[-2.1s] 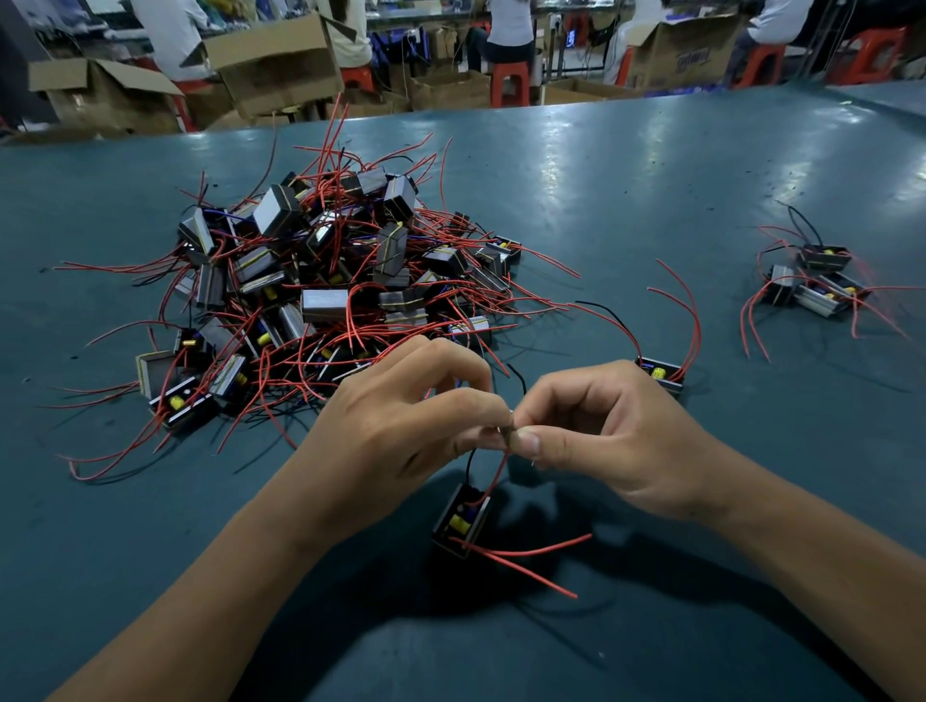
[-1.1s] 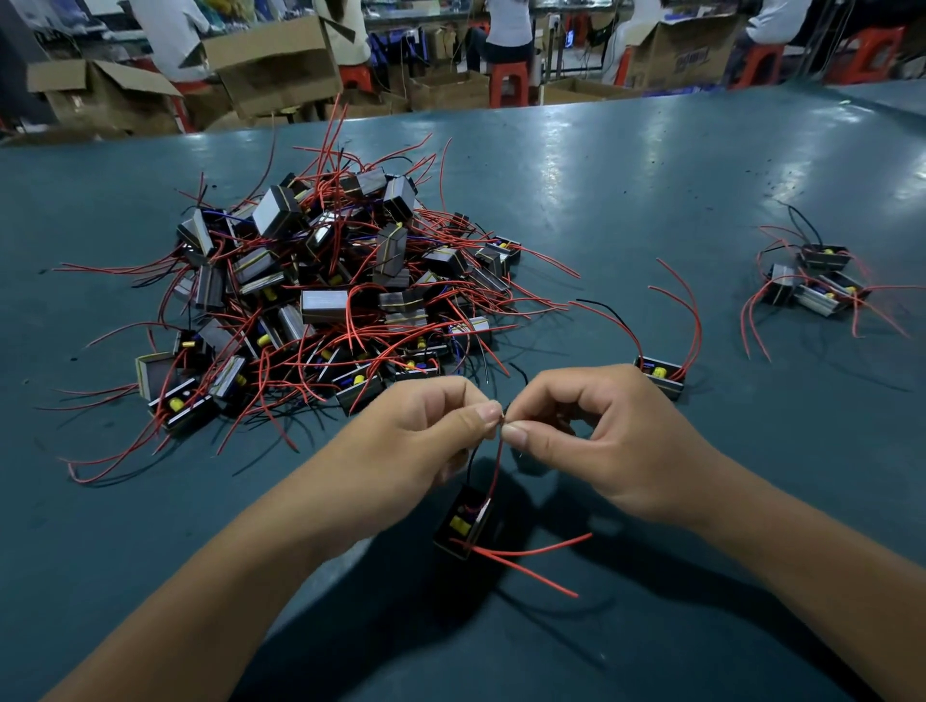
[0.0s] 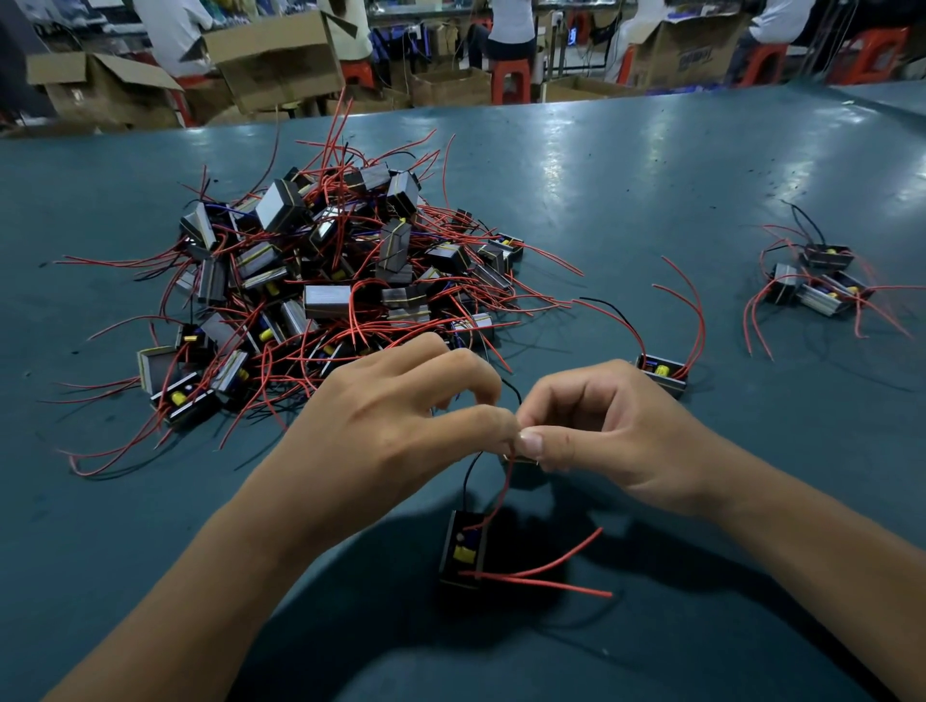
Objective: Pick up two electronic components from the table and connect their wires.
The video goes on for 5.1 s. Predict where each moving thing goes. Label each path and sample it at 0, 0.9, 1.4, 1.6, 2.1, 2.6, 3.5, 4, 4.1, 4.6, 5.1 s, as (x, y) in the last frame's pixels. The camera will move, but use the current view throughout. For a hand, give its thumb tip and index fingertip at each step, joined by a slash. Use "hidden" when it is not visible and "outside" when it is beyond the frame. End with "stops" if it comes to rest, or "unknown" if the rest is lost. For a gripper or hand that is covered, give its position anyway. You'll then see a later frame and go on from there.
black electronic module with red and black wires: (521, 454) (522, 396) (513, 414) (516, 408) (524, 394) (523, 408) (522, 433) (522, 435) (523, 434) (538, 459) (552, 454)
left hand: (487, 409)/(497, 418) (508, 419)/(493, 450) (498, 413)/(495, 392) (498, 405)/(493, 393) (510, 408)/(495, 442) (500, 404)/(500, 393) (507, 406)/(497, 395) (499, 387)/(491, 391) (498, 386)/(489, 396) (503, 415)/(490, 430) (497, 436)/(469, 451)
right hand: (518, 444)/(518, 451) (511, 431)/(507, 427) (517, 422)/(523, 429) (516, 425)/(522, 433) (512, 425)/(515, 429) (519, 420)/(522, 428) (519, 417)/(522, 427) (518, 420)/(521, 429) (518, 420)/(521, 428) (511, 426)/(521, 438) (518, 409)/(529, 421)

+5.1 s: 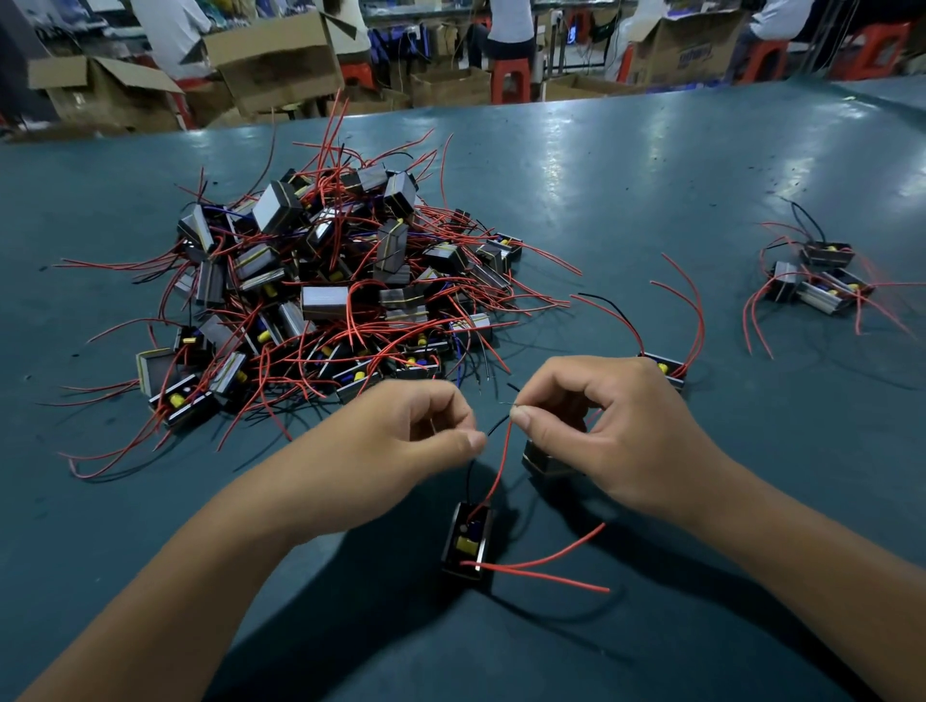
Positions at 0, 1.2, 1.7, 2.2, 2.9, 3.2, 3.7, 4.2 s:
black electronic module with red and black wires: (467, 541) (424, 468) (428, 468) (418, 475) (393, 498) (391, 501) (412, 488) (407, 474)
black electronic module with red and black wires: (550, 456) (539, 457) (540, 454) (542, 458) (543, 474) (537, 473) (537, 480) (540, 465)
left hand: (494, 438)/(467, 453) (479, 423)/(469, 407) (484, 407)/(481, 415) (483, 434)/(455, 379) (459, 483)/(453, 406) (456, 478)/(438, 423) (482, 442)/(482, 397) (461, 375)/(457, 404)
right hand: (515, 411)/(526, 423) (521, 418)/(528, 410) (516, 403)/(526, 412) (518, 415)/(523, 393) (505, 464)/(530, 418) (535, 432)/(518, 409) (484, 451)/(499, 395) (514, 396)/(516, 396)

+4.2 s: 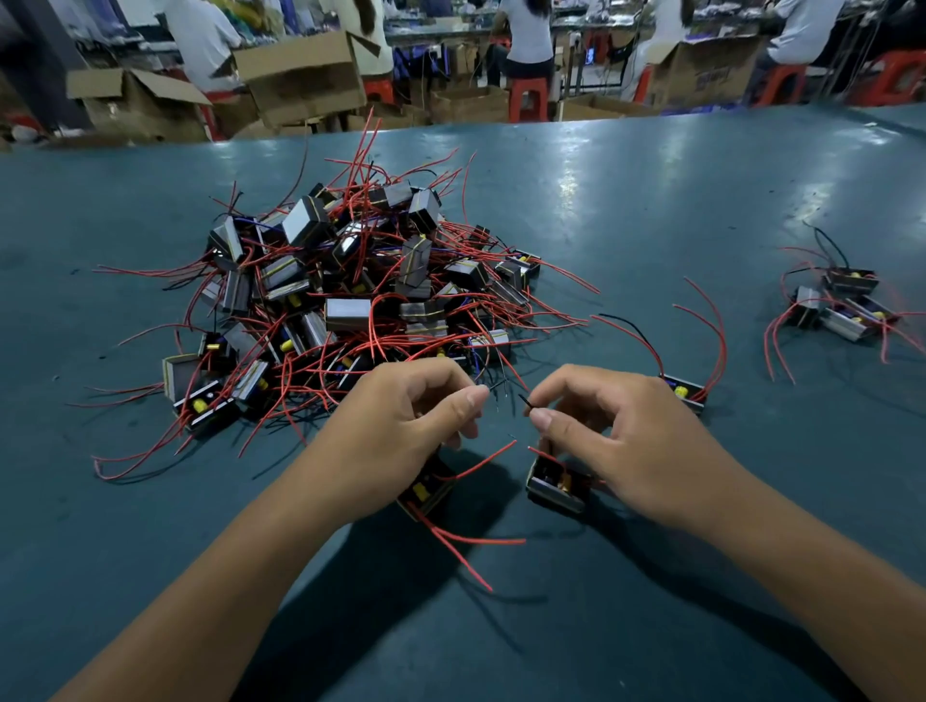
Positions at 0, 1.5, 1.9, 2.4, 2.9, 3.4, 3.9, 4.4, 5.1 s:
black electronic module with red and black wires: (560, 485) (574, 484) (571, 478) (570, 470) (572, 466) (571, 467) hidden hidden hidden
left hand: (483, 392)/(478, 421) (504, 406)/(504, 420) (514, 412)/(518, 422) (516, 405)/(516, 414) (524, 407)/(522, 415) (532, 421)/(522, 429) (520, 391)/(522, 408) (521, 397)/(519, 416) (523, 428)/(523, 423)

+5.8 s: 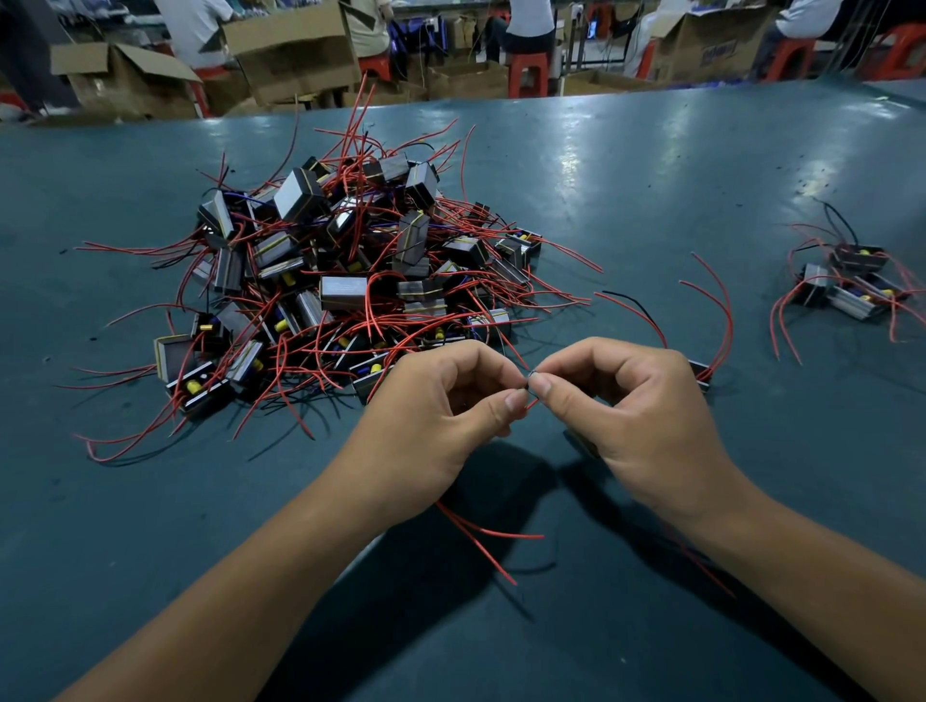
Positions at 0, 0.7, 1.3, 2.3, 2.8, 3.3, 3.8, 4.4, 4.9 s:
black electronic module with red and black wires: hidden (442, 477) (439, 481) (427, 492) (427, 503) (429, 495) (434, 498) stops
black electronic module with red and black wires: hidden (589, 451) (594, 428) (587, 476) (582, 433) (589, 477) (590, 433) (588, 473) (594, 476)
left hand: (525, 399)/(521, 396) (519, 401)/(525, 375) (531, 419)/(510, 416) (516, 409)/(513, 404) (518, 415)/(514, 444) (513, 417)/(519, 399) (523, 408)/(512, 423) (516, 401)/(516, 390) (520, 400)/(513, 406)
right hand: (530, 380)/(533, 389) (531, 405)/(535, 414) (522, 435)/(531, 436) (524, 428)/(529, 430) (524, 428)/(524, 431) (528, 423)/(534, 431) (527, 422)/(532, 431) (533, 420)/(538, 427) (534, 425)/(543, 433)

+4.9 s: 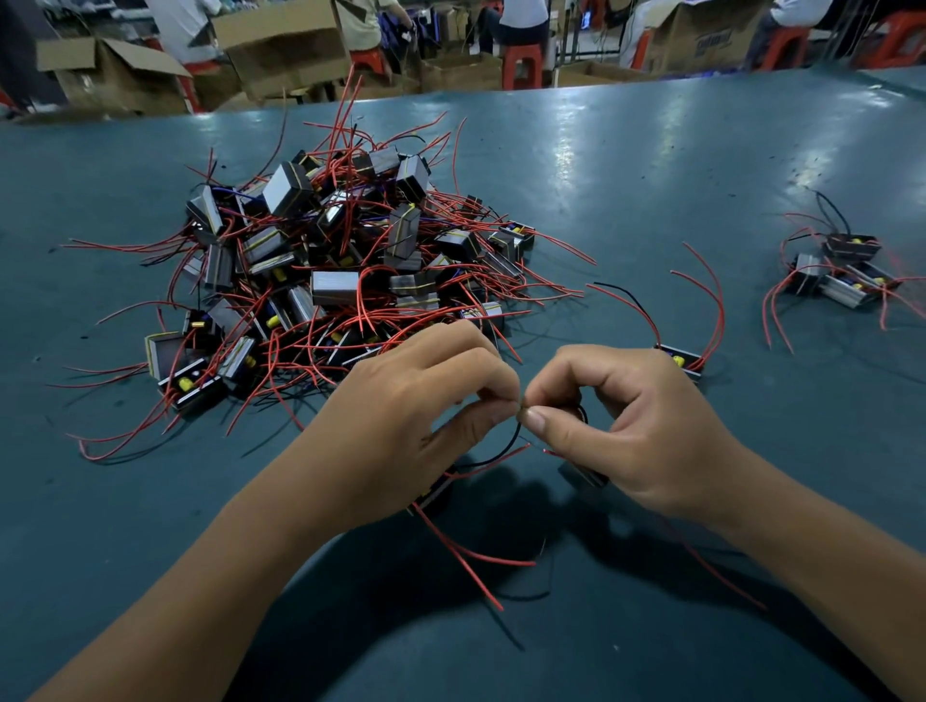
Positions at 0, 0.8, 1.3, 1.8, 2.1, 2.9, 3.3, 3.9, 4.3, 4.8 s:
black electronic module with red and black wires: (430, 492) (430, 486) (426, 491) (423, 496) (432, 489) (400, 503) (412, 501) (412, 513) (419, 496) (418, 485)
black electronic module with red and black wires: (586, 466) (582, 465) (578, 429) (583, 467) (585, 467) (576, 437) (579, 423) (578, 431) (597, 455) (598, 444)
left hand: (511, 392)/(505, 398) (512, 393)/(506, 390) (514, 407)/(503, 420) (511, 408)/(503, 416) (516, 399)/(515, 397) (506, 428)/(491, 455) (511, 431)/(508, 411) (517, 420)/(502, 442) (500, 422)/(496, 429) (482, 401)/(470, 408)
right hand: (525, 417)/(535, 424) (525, 413)/(529, 421) (520, 426)/(531, 431) (519, 421)/(530, 431) (522, 427)/(532, 433) (512, 438)/(519, 443) (517, 426)/(528, 436) (523, 432)/(531, 437) (531, 394)/(533, 402) (537, 380)/(540, 378)

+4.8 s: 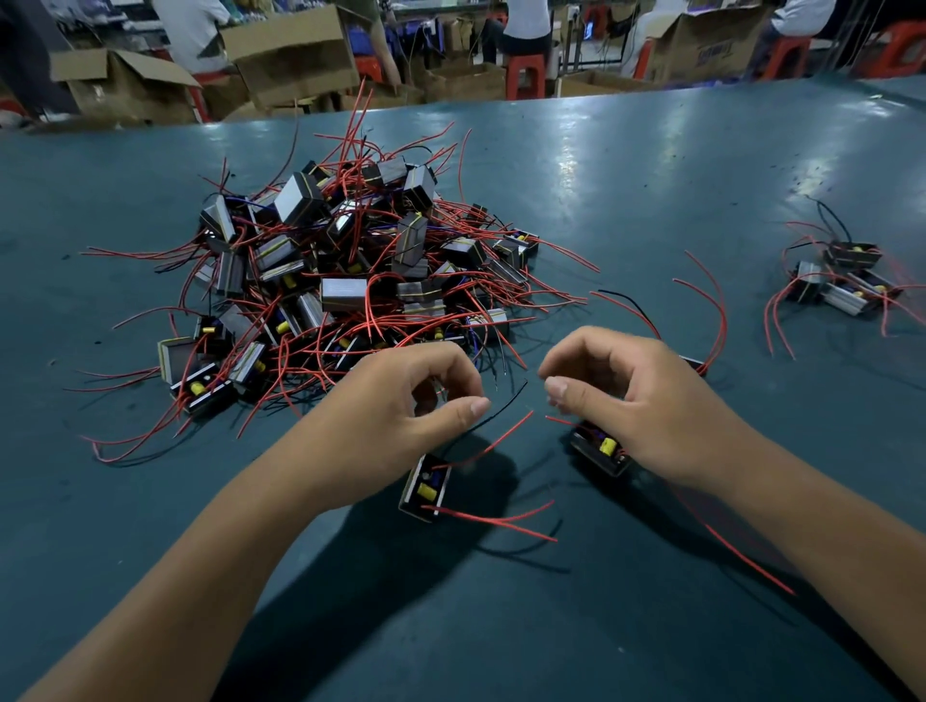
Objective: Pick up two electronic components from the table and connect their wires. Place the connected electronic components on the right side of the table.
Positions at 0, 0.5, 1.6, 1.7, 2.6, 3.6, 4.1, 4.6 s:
black electronic module with red and black wires: (425, 488) (422, 500) (535, 456) (536, 454) (827, 249) (850, 278) (861, 293) (861, 293)
black electronic module with red and black wires: (602, 449) (593, 453) (555, 425) (551, 417) (887, 198) (880, 244) (876, 266) (876, 266)
grey-sided electronic module with red wires: (343, 294) (343, 294) (343, 294) (343, 294) (343, 294) (343, 294) (340, 281) (336, 268)
left hand: (488, 406)/(476, 413) (510, 432)/(495, 443) (528, 440)/(511, 400) (531, 445)/(513, 398) (526, 404)/(534, 389) (504, 386)/(512, 393) (398, 301)/(399, 279) (360, 265)/(330, 255)
right hand: (542, 385)/(545, 383) (546, 419)/(553, 419) (554, 398)/(562, 418) (535, 418)/(557, 421) (837, 235)/(853, 204) (645, 181)/(643, 165) (502, 248)/(500, 258) (462, 243)/(484, 237)

